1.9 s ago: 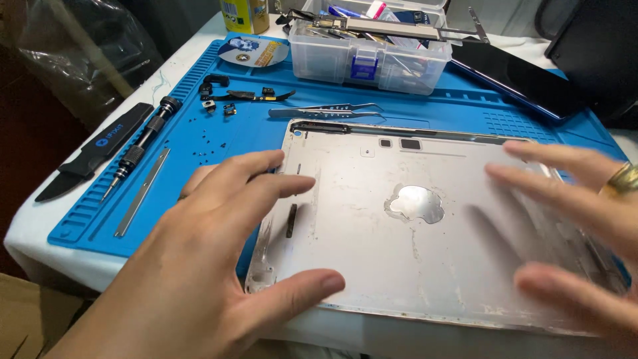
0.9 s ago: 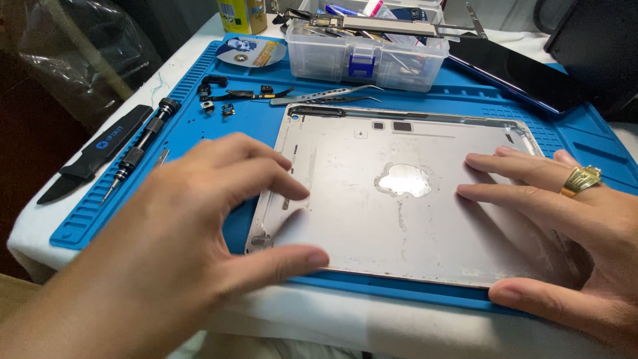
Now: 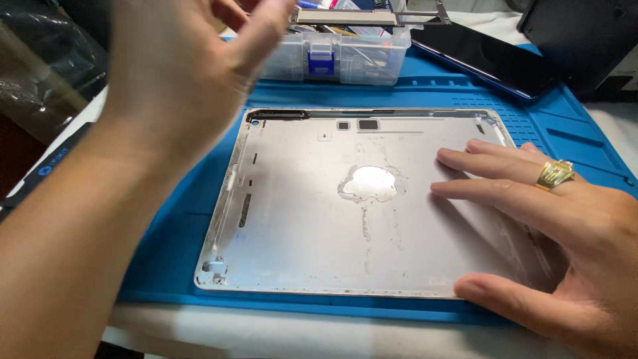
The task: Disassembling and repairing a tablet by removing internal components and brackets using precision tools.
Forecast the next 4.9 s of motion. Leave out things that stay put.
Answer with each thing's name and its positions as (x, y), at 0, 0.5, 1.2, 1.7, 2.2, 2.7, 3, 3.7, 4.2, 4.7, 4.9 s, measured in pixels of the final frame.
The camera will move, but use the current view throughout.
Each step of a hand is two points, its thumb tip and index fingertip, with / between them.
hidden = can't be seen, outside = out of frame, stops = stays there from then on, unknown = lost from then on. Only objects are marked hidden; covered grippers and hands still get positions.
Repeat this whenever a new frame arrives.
curved metal tweezers: hidden hidden (136, 54) (114, 89) stops
logic board with flex cables: (341, 18) (341, 18) (341, 18) (341, 18) (341, 18) (341, 18) (341, 18) (348, 18) (347, 26) (235, 6) (220, 9)
left hand: (272, 6)/(258, 34) (85, 36)/(90, 27) (114, 61)/(107, 59) (77, 20)/(95, 25) (133, 37)/(136, 37) (138, 62)/(142, 56) (141, 48)/(148, 53) (214, 6)/(195, 2) (238, 36)/(227, 31) (244, 76)/(238, 68) outside
right hand: (453, 301)/(436, 211) (454, 307)/(432, 211) (447, 301)/(421, 213) (452, 304)/(425, 217) (458, 306)/(433, 213) (457, 300)/(433, 217) (478, 262)/(450, 200) (469, 257)/(456, 203) (470, 245)/(456, 205) (477, 238)/(459, 202) (479, 237)/(462, 201)

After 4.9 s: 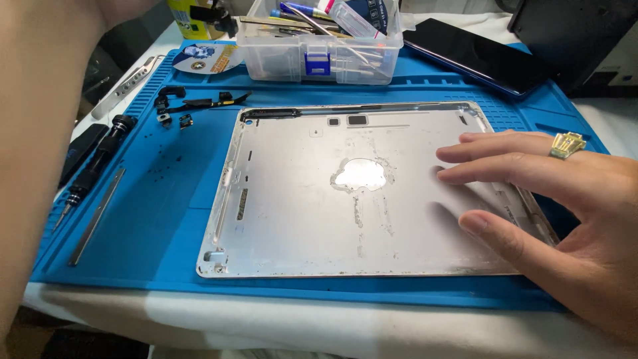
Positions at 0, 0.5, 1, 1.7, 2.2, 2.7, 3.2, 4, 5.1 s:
silver tablet back housing: (364, 186) (364, 186) (364, 186) (364, 186) (364, 186) (364, 186) (364, 186) (364, 186) (347, 247)
logic board with flex cables: (214, 16) (370, 41) (271, 39) (315, 147) (327, 153) (345, 134) (362, 132) (352, 135) (256, 195)
left hand: outside outside (229, 29)/(249, 33) (269, 130)/(296, 155) (297, 176)/(306, 150) (317, 149)/(327, 134) (336, 142)/(344, 135) (297, 159)/(303, 116) (270, 134)/(290, 161)
right hand: (464, 225)/(449, 191) (421, 168)/(405, 105) (435, 67)/(406, 66) (509, 174)/(502, 117) (539, 215)/(532, 177) (534, 233)/(525, 195) (548, 225)/(536, 181) (497, 293)/(525, 200) (538, 201)/(543, 126)

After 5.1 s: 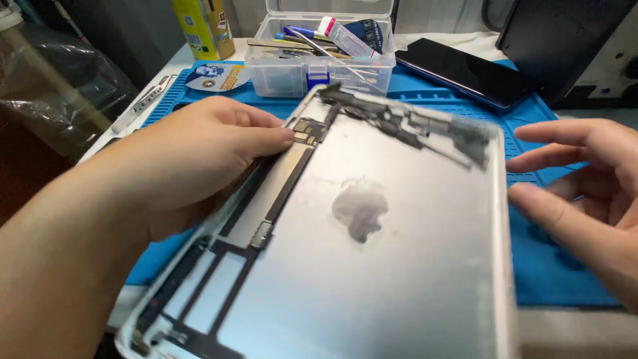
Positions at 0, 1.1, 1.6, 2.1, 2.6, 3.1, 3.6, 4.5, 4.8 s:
silver tablet back housing: (354, 229) (466, 208) (458, 210) stops
logic board with flex cables: (274, 184) (458, 269) stops
left hand: (287, 132)/(302, 157) (322, 200)/(298, 184) (313, 179)/(315, 181) (321, 154)/(326, 155) (310, 158)/(327, 153) (314, 173)/(328, 156) (300, 170)/(327, 155) stops
right hand: (526, 196)/(530, 130) (442, 133)/(405, 128) (378, 154)/(369, 132) (368, 153)/(367, 136) (364, 159)/(364, 138) (363, 170)/(363, 137) (359, 170)/(366, 137) (351, 165)/(352, 135) (350, 171)/(353, 141)

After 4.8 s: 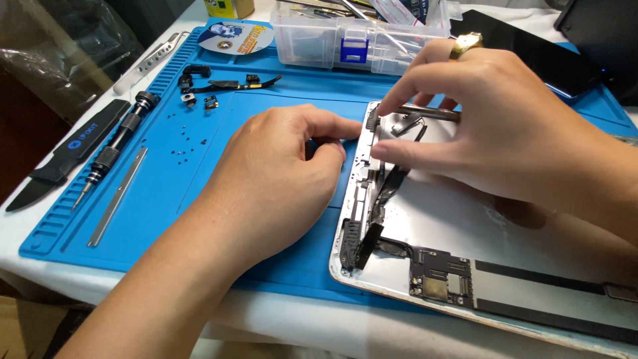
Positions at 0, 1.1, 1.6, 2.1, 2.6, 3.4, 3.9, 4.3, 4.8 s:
left hand: (328, 150)/(358, 140) (334, 156)/(363, 152) (359, 274)/(331, 236) (348, 264)/(343, 257) (357, 276)/(324, 250) (354, 284)/(321, 263) (352, 277)/(321, 265) (322, 199)/(318, 211) (358, 181)/(347, 195)
right hand: (382, 159)/(388, 124) (380, 178)/(371, 157) (391, 202)/(355, 179) (377, 193)/(344, 169) (371, 216)/(343, 200) (350, 240)/(341, 216) (367, 220)/(345, 219) (402, 151)/(374, 120) (375, 169)/(366, 141)

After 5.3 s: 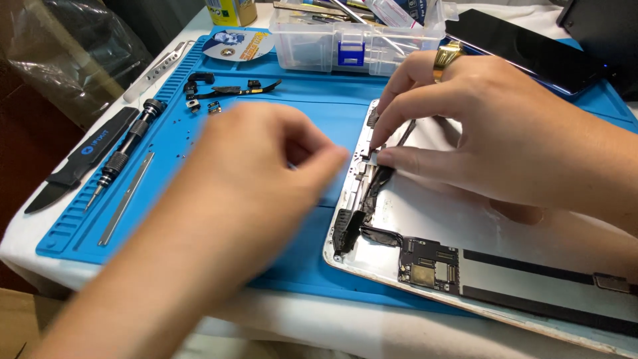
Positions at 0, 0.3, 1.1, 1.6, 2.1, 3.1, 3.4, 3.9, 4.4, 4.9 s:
black precision screwdriver: (127, 150) (143, 121) (124, 65) (115, 58) (225, 65) (240, 77) (239, 77) (150, 48) (211, 68) (289, 67)
tiny black screw: hidden hidden (206, 142) (200, 132) (298, 128) (306, 143) (306, 144) (320, 146) (335, 148) (353, 151)
left hand: (327, 160)/(319, 174) (124, 125)/(113, 123) (127, 61)/(57, 3) (121, 55)/(54, 11) (231, 63)/(171, 9) (246, 78)/(195, 16) (245, 76)/(193, 14) (131, 27)/(123, 17) (214, 56)/outside (312, 68)/outside

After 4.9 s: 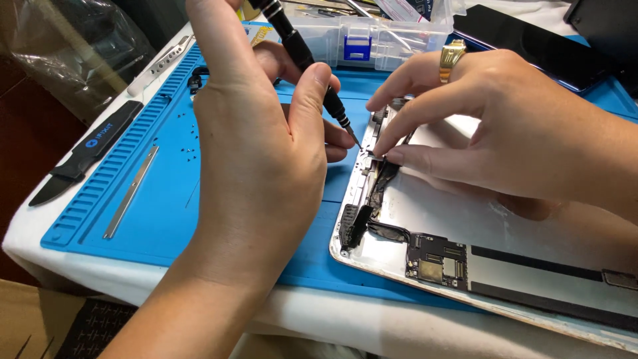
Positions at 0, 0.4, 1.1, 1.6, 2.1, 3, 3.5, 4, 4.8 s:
black precision screwdriver: (304, 62) (311, 64) (377, 52) (371, 42) (377, 44) (374, 46) (375, 42) (380, 39) (373, 44)
left hand: (323, 65)/outside (327, 67)/outside (377, 78)/outside (386, 57)/outside (396, 49)/outside (376, 55)/outside (399, 56)/outside (394, 68)/outside (393, 73)/outside
right hand: (404, 161)/(395, 163) (406, 162)/(385, 170) (409, 166)/(383, 167) (406, 165)/(380, 171) (406, 166)/(383, 170) (409, 163)/(375, 167) (408, 166)/(379, 166) stops

